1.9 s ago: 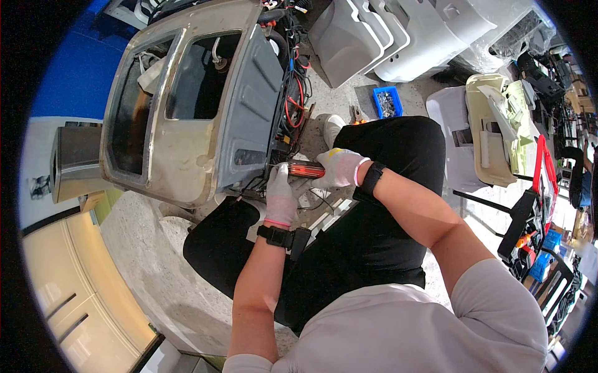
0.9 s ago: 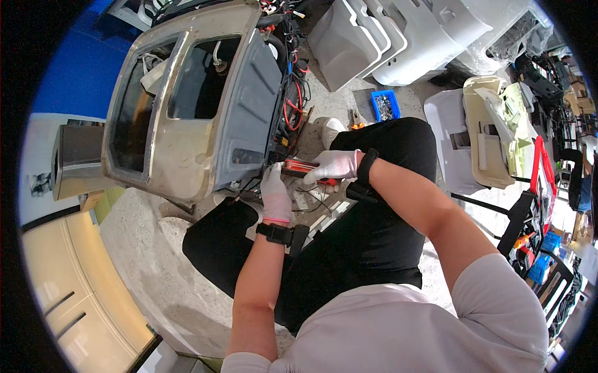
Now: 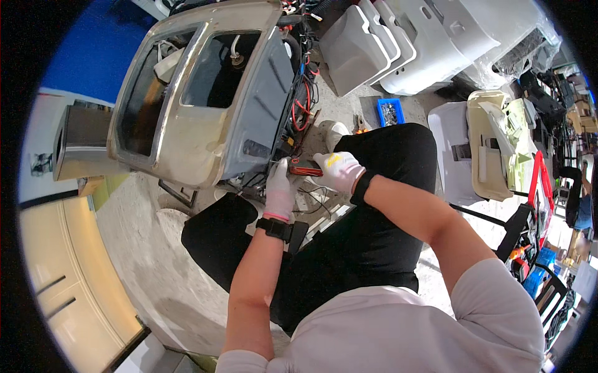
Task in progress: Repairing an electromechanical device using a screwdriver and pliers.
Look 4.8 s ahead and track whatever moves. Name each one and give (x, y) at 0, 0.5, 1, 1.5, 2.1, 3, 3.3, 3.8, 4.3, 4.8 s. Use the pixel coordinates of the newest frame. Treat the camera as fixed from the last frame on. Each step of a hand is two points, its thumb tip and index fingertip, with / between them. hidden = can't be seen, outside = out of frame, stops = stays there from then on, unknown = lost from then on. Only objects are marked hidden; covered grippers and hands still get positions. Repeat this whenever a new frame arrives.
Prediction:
left hand: (281, 159)/(290, 158) (302, 165)/(309, 165) (303, 162)/(310, 164) (293, 162)/(301, 160) (298, 170)/(302, 165) (302, 169)/(304, 165) (301, 167)/(304, 163) (300, 166)/(304, 163) (298, 168)/(294, 157) (305, 170)/(306, 162)
right hand: (315, 180)/(321, 165) (308, 182)/(334, 183) (317, 179)/(328, 159) (316, 185)/(327, 162) (309, 187)/(326, 177) (306, 184)/(324, 169) (306, 188)/(318, 164) (306, 187)/(320, 167) (305, 185)/(311, 176) (306, 178)/(324, 167)

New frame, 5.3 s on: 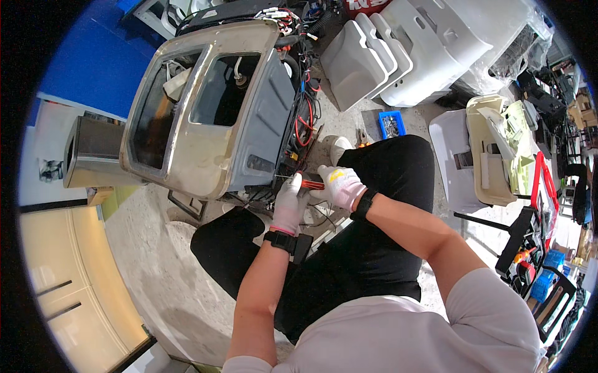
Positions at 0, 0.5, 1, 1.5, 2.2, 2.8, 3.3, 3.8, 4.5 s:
left hand: (297, 178)/(301, 175) (296, 178)/(298, 171) (302, 187)/(305, 173) (300, 181)/(307, 177) (300, 180)/(302, 173) (294, 182)/(299, 171) (299, 178)/(305, 175) (308, 183)/(309, 178) (297, 177)/(304, 176)
right hand: (312, 192)/(325, 178) (309, 193)/(327, 183) (310, 194)/(329, 199) (309, 193)/(329, 190) (309, 188)/(328, 185) (302, 195)/(323, 196) (302, 190)/(322, 165) (309, 192)/(319, 179) (311, 195)/(324, 182)

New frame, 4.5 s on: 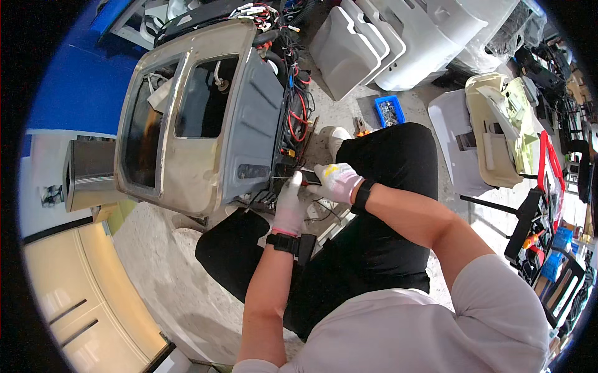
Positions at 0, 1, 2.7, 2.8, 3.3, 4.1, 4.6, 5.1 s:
red and black screwdriver: (304, 177) (299, 182) (306, 162) (306, 162) (295, 117) (307, 113) (306, 106) (305, 107)
left hand: (295, 176)/(302, 174) (274, 178)/(282, 175) (270, 177)/(273, 167) (270, 176)/(273, 166) (268, 181)/(272, 168) (265, 186)/(265, 179) (266, 184)/(270, 174) (274, 187)/(276, 181)
right hand: (310, 193)/(323, 178) (310, 196)/(323, 179) (318, 176)/(331, 161) (318, 175)/(331, 161) (306, 134)/(320, 115) (318, 127)/(328, 114) (319, 121)/(329, 107) (319, 122)/(330, 109)

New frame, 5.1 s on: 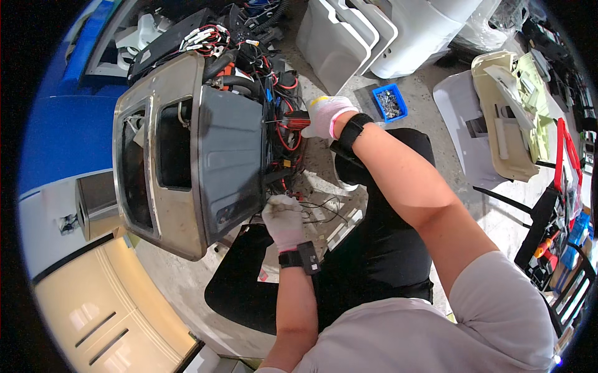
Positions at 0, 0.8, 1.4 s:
left hand: (270, 205)/(271, 199) (269, 124)/(277, 122) (269, 120)/(274, 119)

